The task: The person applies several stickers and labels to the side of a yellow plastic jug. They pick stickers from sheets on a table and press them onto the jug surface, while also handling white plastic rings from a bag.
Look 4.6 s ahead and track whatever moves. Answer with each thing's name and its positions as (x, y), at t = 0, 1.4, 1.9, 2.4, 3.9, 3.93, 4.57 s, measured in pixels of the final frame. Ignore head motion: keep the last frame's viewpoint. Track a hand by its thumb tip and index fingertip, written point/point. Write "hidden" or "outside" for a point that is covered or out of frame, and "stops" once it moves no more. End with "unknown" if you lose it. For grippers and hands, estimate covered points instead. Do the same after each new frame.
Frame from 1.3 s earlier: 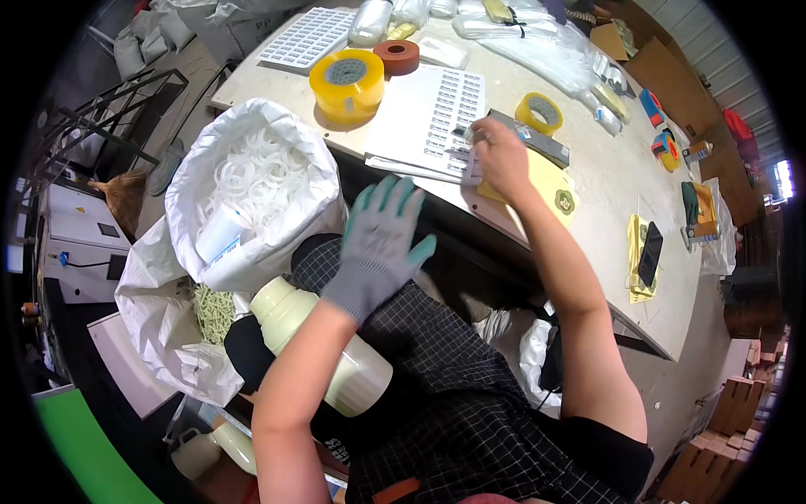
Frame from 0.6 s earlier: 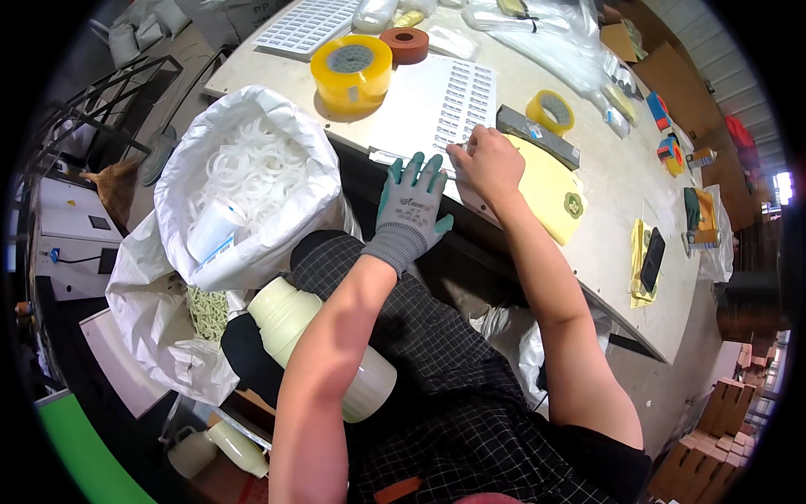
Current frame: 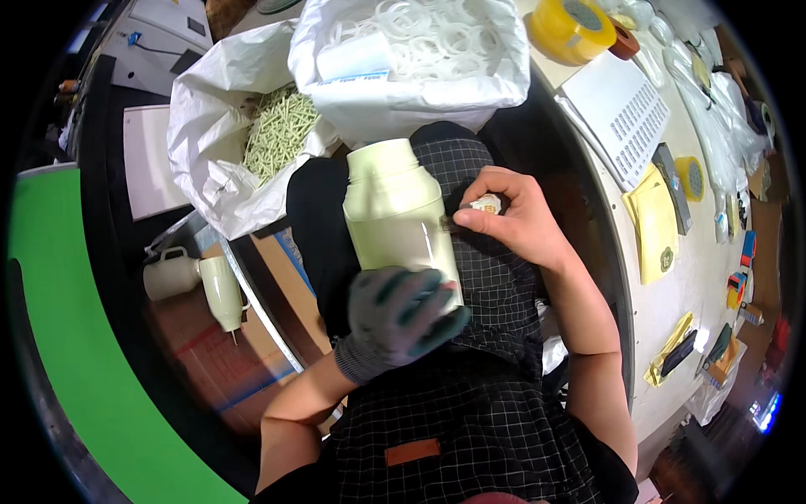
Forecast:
pale yellow plastic jug: (401, 233) (390, 242) (391, 242) (430, 209) stops
small knife with taped handle: (480, 205) (433, 226) (593, 224) (658, 259) (659, 238) (660, 239) (605, 222)
green flower-shaped sticker: (666, 258) (666, 258) (666, 258) (666, 258) (666, 239) (667, 241) (590, 241)
small printed logo label: (443, 224) (390, 232) hidden hidden hidden hidden hidden
left hand: (455, 312)/(448, 285) (382, 174)/(355, 129) (374, 138)/(354, 108) (648, 266)/(662, 247) (645, 246)/(657, 214) (645, 248)/(658, 214) (547, 348)/(569, 323)
right hand: (457, 219)/(468, 208) (407, 249)/(429, 217) (606, 231)/(593, 234) (665, 253)/(665, 262) (662, 235)/(669, 244) (663, 237)/(670, 247) (593, 225)/(608, 229)

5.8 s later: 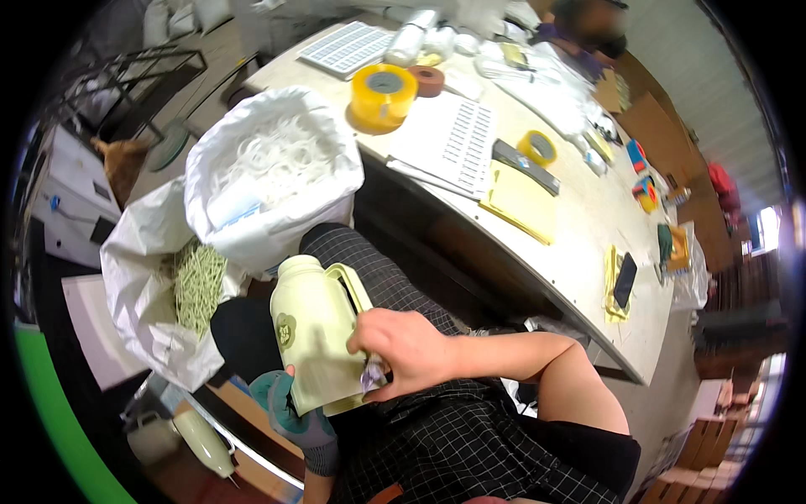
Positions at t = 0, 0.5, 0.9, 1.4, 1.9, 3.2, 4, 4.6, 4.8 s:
pale yellow plastic jug: (320, 334) (548, 74) (632, 122) (632, 122) hidden hidden hidden hidden hidden
pale yellow plastic jug: (204, 441) (204, 441) (204, 441) (204, 441) (204, 441) (203, 460) (277, 374) (214, 359) (138, 320)
small knife with taped handle: (373, 374) (530, 255) (581, 207) (591, 236) stops
left hand: (319, 378)/(294, 368) (394, 354)/(375, 323) (346, 362)/(339, 340) (384, 356)/(381, 331) (388, 368)/(380, 342) (199, 442)/(194, 439) (338, 371)/(295, 344) (271, 355)/(193, 345) (194, 324)/(116, 338)
right hand: (376, 385)/(361, 343) (543, 102)/(561, 98) (568, 201)/(586, 201) (523, 227)/(527, 222) (503, 281)/(514, 280) (374, 296)/(352, 282) (310, 381)/(296, 319) (260, 368)/(219, 319) (219, 283)/(187, 255)

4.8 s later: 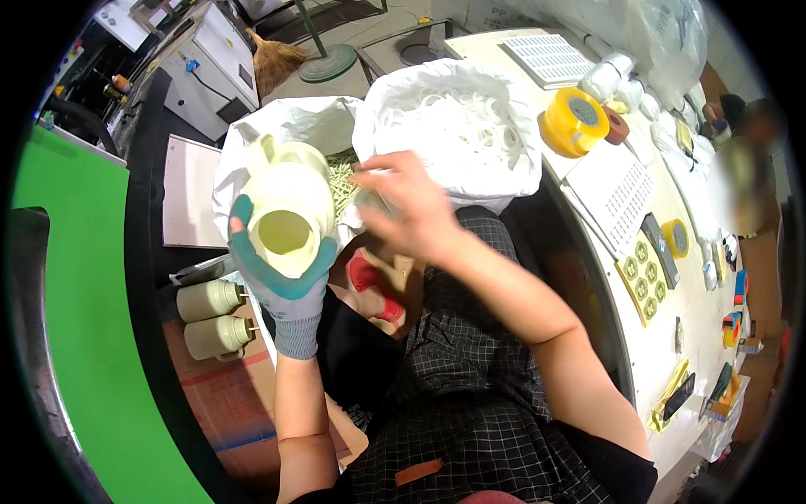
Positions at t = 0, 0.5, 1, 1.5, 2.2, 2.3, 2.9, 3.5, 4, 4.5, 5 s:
pale yellow plastic jug: (290, 208) (431, 315) (457, 314) (456, 310) (449, 302) (449, 307) (434, 292) (441, 320) (428, 326) stops
roll of blue and white labels: (410, 152) (410, 152) (410, 152) (410, 152) (410, 152) (410, 152) (410, 152) (410, 152) (400, 182) (405, 179) (410, 151)
small blue and white label: hidden hidden hidden hidden hidden hidden hidden hidden (394, 257) (399, 249) (415, 295)
white plastic ring: hidden hidden hidden (474, 157) (445, 278) (446, 287) (430, 287) (448, 342) (437, 344) stops
left hand: (329, 238)/(239, 212) (456, 337)/(421, 286) (469, 332)/(445, 278) (466, 324)/(444, 273) (457, 319)/(447, 291) (458, 322)/(446, 297) (429, 314)/(424, 292) (399, 222)/(373, 196) (382, 242)/(378, 226) (383, 250)/(378, 239) (413, 308)/(404, 300)
right hand: (371, 212)/(359, 172) (452, 159)/(454, 159) (481, 166)/(478, 165) (482, 161)/(479, 154) (458, 309)/(463, 292) (456, 321)/(459, 298) (441, 343)/(445, 321) (461, 374)/(461, 350) (411, 252)/(407, 232) (413, 242)/(404, 225) (496, 285)/(485, 292)

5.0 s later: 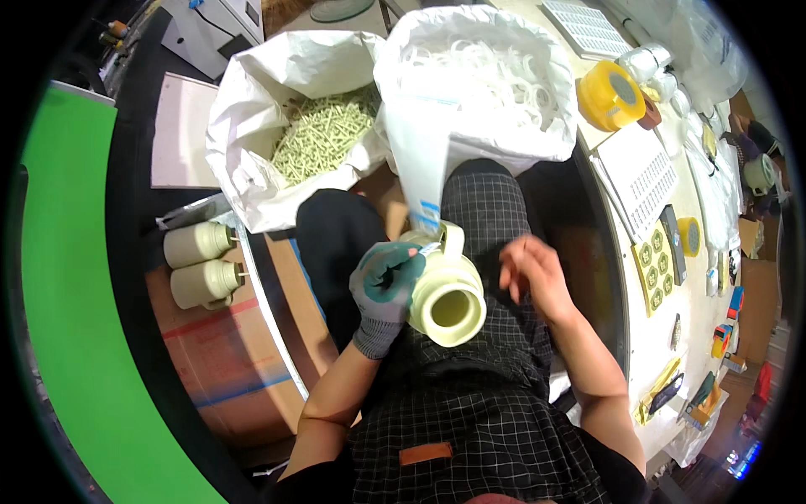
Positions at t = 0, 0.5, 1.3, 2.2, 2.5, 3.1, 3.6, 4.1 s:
pale yellow plastic jug: (443, 290) (450, 275) stops
small knife with taped handle: (676, 331) (676, 331) (676, 331) (676, 331) (675, 321) (644, 206) (611, 194) (501, 249)
small blue and white label: (428, 248) (395, 251) (400, 249) hidden hidden hidden hidden hidden
small printed logo label: hidden hidden hidden hidden hidden hidden (597, 185) (471, 263)
left hand: (424, 262)/(416, 252) (377, 265)/(374, 254) (368, 270)/(350, 257) (446, 284)/(454, 257) (582, 255)/(602, 216) (594, 252)/(619, 217) (587, 282)/(588, 253) (461, 316)/(454, 294)
right hand: (516, 247)/(502, 254) (484, 360)/(516, 282) (486, 357)/(510, 295) (663, 298)/(673, 288) (672, 322)/(678, 320) (638, 205)/(642, 210) (606, 190)/(614, 207) (482, 258)/(496, 249)

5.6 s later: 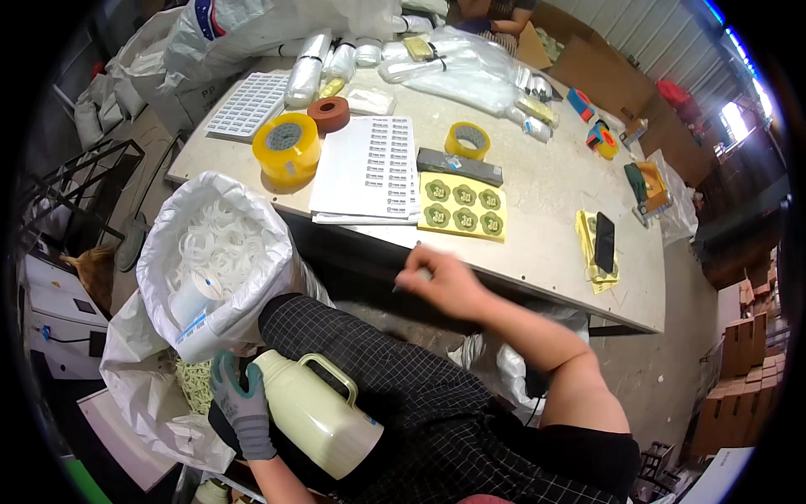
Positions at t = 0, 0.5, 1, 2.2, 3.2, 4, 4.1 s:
pale yellow plastic jug: (315, 413) (301, 394) (301, 394) (304, 414) (323, 398) (356, 161) (215, 192)
small knife with taped handle: (416, 273) (461, 200) (454, 203) (314, 371) (389, 385) hidden hidden
green flower-shaped sticker: (437, 215) (437, 215) (440, 217) (311, 413) (301, 412) hidden hidden
left hand: (253, 362)/(235, 351) (435, 224)/(427, 202) (434, 227)/(427, 204) (390, 448)/(328, 436) (334, 439)/(309, 428) (337, 410)/(294, 392) (334, 406)/(289, 389)
right hand: (400, 280)/(412, 275) (453, 201)/(465, 201) (445, 204)/(460, 198) (306, 397)/(321, 370) (371, 416)/(355, 384) (489, 141)/(493, 141) (494, 135)/(499, 135)

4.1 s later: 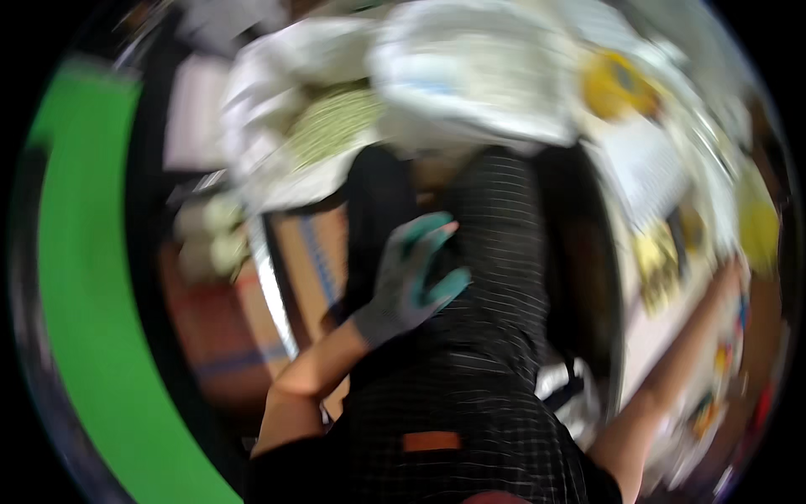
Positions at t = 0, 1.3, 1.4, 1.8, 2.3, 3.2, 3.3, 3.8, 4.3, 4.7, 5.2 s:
pale yellow plastic jug: (212, 255) (220, 288) (220, 281) (379, 243) (380, 277) (262, 167) (317, 217) (417, 246) (421, 242) (421, 240) (429, 263)
white plastic ring: hidden hidden hidden hidden hidden hidden hidden (456, 122) (422, 248) (422, 246) (426, 277)
left hand: (456, 275)/(449, 225) (211, 287)/(211, 288) (212, 277)/(211, 281) (364, 306)/(350, 272) (400, 306)/(387, 276) (316, 214)/(226, 195) (363, 268)/(293, 210) (456, 286)/(393, 217) (429, 281)/(409, 254) (413, 253)/(407, 232) (420, 229)/(409, 164)
right hand: (705, 244)/(705, 247) (473, 232)/(473, 201) (453, 245)/(451, 225) (489, 195)/(446, 160) (378, 305)/(385, 238) (403, 148)/(405, 115) (469, 101)/(471, 96) (461, 126)/(467, 126) (438, 304)/(447, 264) (422, 293)/(443, 267) (442, 322)/(450, 293)

